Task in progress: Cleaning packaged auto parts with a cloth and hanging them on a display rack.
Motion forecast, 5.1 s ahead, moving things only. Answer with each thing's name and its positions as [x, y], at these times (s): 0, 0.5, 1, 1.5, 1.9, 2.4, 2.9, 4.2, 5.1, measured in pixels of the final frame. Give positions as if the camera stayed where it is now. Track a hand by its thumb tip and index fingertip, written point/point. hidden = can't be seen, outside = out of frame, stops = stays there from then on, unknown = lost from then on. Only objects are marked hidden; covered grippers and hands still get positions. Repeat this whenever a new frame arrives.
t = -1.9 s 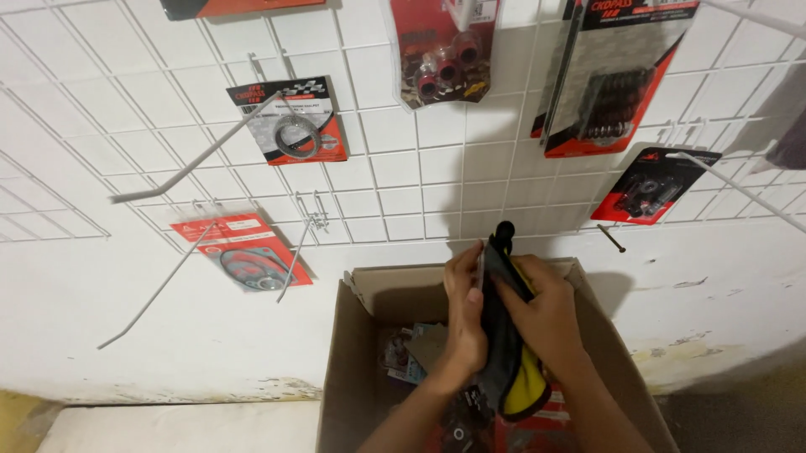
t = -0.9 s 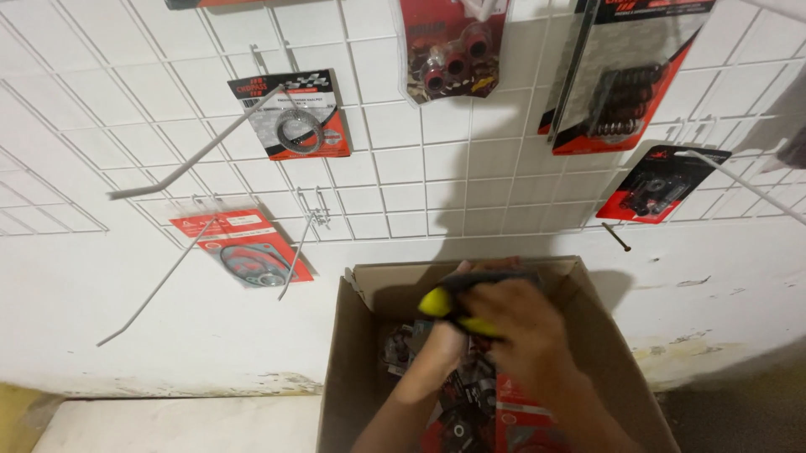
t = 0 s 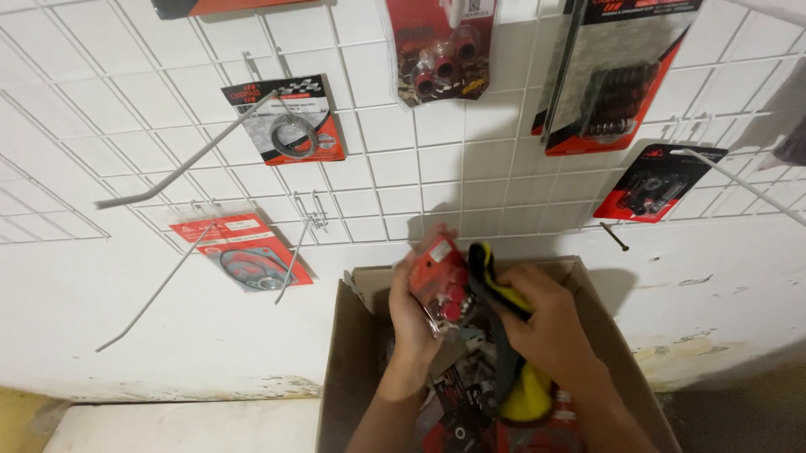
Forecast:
gray and yellow cloth: [510, 346] [487, 301] [473, 332] [455, 347] [507, 365] [507, 358] [486, 305] [495, 296] [504, 304]
red blister pack of rollers: [442, 282] [442, 291] [443, 287] [439, 284] [456, 296] [472, 288] [490, 328] [491, 326] [478, 313]
left hand: [417, 259]/[447, 236] [412, 262]/[445, 230] [413, 260]/[452, 234] [395, 275]/[423, 240] [449, 310]/[455, 252] [457, 297]/[481, 247] [455, 276]/[499, 269] [452, 270]/[496, 266] [452, 267]/[509, 267]
right hand: [504, 314]/[495, 286] [516, 326]/[493, 299] [513, 356]/[474, 333] [491, 369]/[461, 339] [492, 341]/[488, 315] [504, 323]/[495, 291] [521, 333]/[499, 311] [531, 327]/[503, 290] [536, 344]/[503, 316]

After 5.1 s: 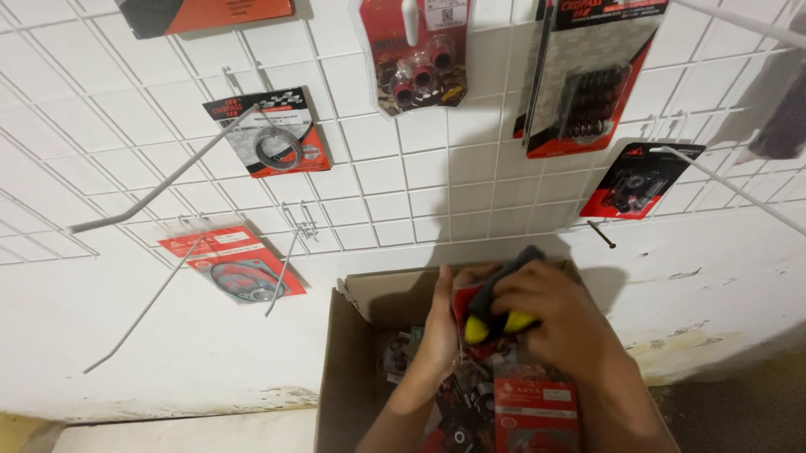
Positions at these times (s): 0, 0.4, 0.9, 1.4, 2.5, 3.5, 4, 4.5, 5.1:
gray and yellow cloth: [496, 305] [506, 302] [504, 325] [499, 298] [508, 284] [447, 326] [449, 341] [465, 312] [470, 293]
red blister pack of rollers: [471, 315] [471, 319] [458, 300] [404, 282] [477, 310] [483, 291] [478, 296] [470, 297] [443, 298]
left hand: [443, 270]/[500, 267] [436, 271]/[476, 258] [421, 288]/[445, 246] [349, 274]/[373, 230] [463, 282]/[476, 276] [461, 294]/[454, 262] [459, 275]/[473, 286] [459, 284]/[465, 276] [463, 286]/[439, 253]
right hand: [529, 343]/[496, 316] [522, 320]/[496, 278] [499, 316]/[491, 275] [505, 274]/[514, 247] [508, 310]/[511, 274] [467, 351]/[464, 322] [466, 357]/[459, 327] [477, 343]/[482, 303] [474, 324]/[479, 293]

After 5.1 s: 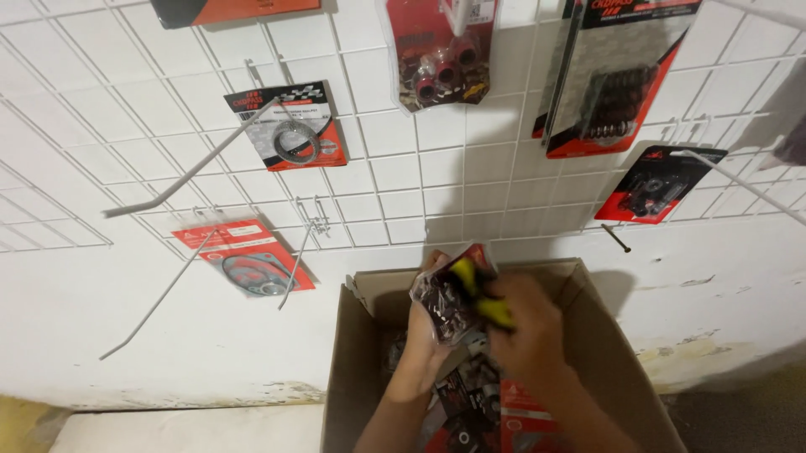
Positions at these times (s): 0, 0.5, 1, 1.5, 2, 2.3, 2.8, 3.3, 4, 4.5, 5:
gray and yellow cloth: [479, 292] [455, 339] [442, 347] [461, 345] [468, 335] [488, 302] [504, 297] [512, 299] [504, 303] [525, 293] [525, 293]
red blister pack of rollers: [451, 297] [455, 291] [465, 292] [468, 291] [476, 289] [473, 314] [473, 314] [476, 318] [466, 303] [482, 313] [485, 310]
left hand: [472, 285]/[447, 252] [455, 266]/[442, 245] [456, 276]/[454, 258] [460, 291]/[460, 261] [465, 286]/[467, 256] [465, 277]/[470, 264] [472, 281]/[475, 267] [468, 279]/[466, 264] [457, 275]/[458, 274] [467, 274]/[477, 280] [471, 278]/[478, 270]
right hand: [482, 323]/[488, 292] [483, 349]/[464, 316] [485, 359]/[452, 336] [495, 362]/[461, 336] [501, 351]/[473, 322] [507, 318]/[496, 280] [518, 317]/[506, 276] [519, 317]/[514, 273] [502, 337]/[495, 306] [524, 316]/[517, 280] [528, 320]/[522, 281]

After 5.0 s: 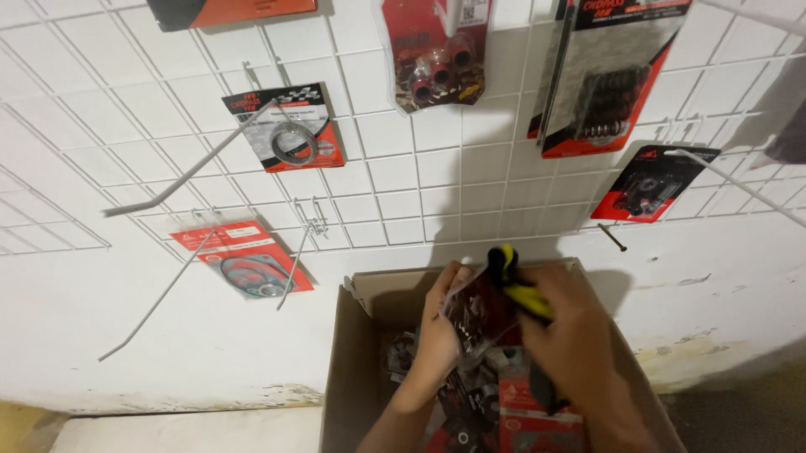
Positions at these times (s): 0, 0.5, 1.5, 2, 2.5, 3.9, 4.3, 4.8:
gray and yellow cloth: [521, 294] [506, 311] [491, 327] [488, 328] [508, 319] [520, 313] [525, 320] [483, 328]
red blister pack of rollers: [481, 312] [478, 313] [486, 299] [491, 297] [478, 312] [481, 319] [478, 321] [494, 296]
left hand: [467, 280]/[474, 272] [476, 288]/[478, 273] [474, 282]/[483, 289] [473, 288]/[481, 270] [472, 287]/[470, 274] [472, 280]/[485, 284] [468, 284]/[476, 270] [465, 291]/[458, 264]
right hand: [524, 322]/[518, 283] [506, 331]/[505, 291] [496, 352]/[489, 300] [499, 357]/[489, 309] [517, 349]/[505, 296] [517, 327]/[517, 280] [518, 327]/[516, 283] [494, 355]/[493, 297]

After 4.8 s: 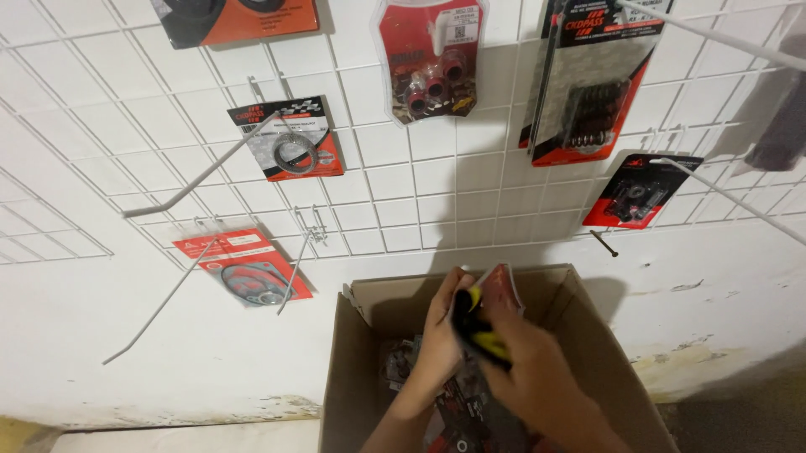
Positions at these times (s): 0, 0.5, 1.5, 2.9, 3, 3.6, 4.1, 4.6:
gray and yellow cloth: [481, 332] [481, 338] [515, 333] [491, 413] stops
red blister pack of rollers: [491, 302] [469, 305] [478, 324] [483, 291] [477, 288] [428, 268] [464, 204] [464, 96]
left hand: [463, 296]/[456, 271] [452, 282]/[458, 289] [461, 314]/[466, 277] [458, 288]/[439, 271] [449, 284]/[426, 251] [385, 274]/[373, 239] [361, 245]/[321, 155] [357, 95]/outside
right hand: [491, 359]/[490, 302] [506, 373]/[490, 324] [512, 338]/[508, 295] [518, 295]/[505, 274] [512, 294]/[499, 273] [465, 271]/[470, 230] [521, 232]/[589, 128] [536, 97]/outside

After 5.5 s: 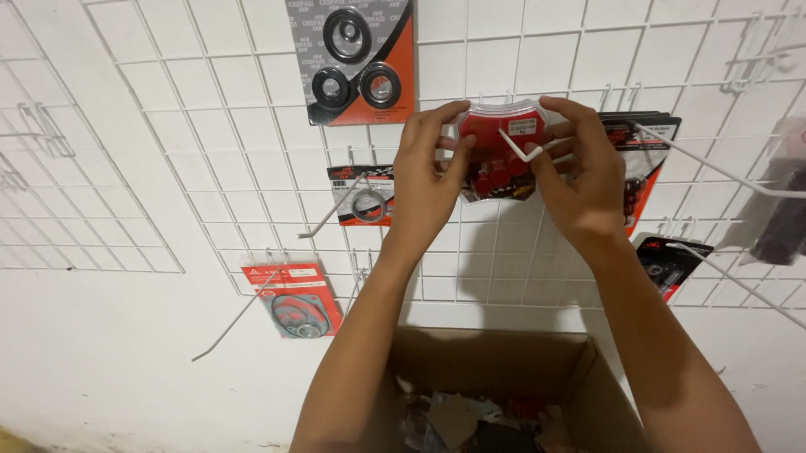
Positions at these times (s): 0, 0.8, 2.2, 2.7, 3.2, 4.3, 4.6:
gray and yellow cloth: [506, 439] [506, 439] [506, 439] [506, 439] outside [536, 379] [546, 346]
red blister pack of rollers: [501, 151] [496, 150] [495, 155] [492, 172] stops
small black and orange part pack: hidden hidden hidden hidden [489, 424] [490, 357] [494, 330]
left hand: [470, 138]/[465, 104] [467, 136]/[466, 101] [459, 167]/[457, 133] [428, 283]/[439, 284] [477, 427]/[461, 428] [494, 326]/[501, 328] [492, 307]/[482, 305]
right hand: [531, 147]/[545, 102] [530, 144]/[541, 101] [536, 164]/[543, 120] [498, 350]/[501, 350] outside/[503, 443] [522, 376]/[524, 322] [535, 345]/[545, 279]

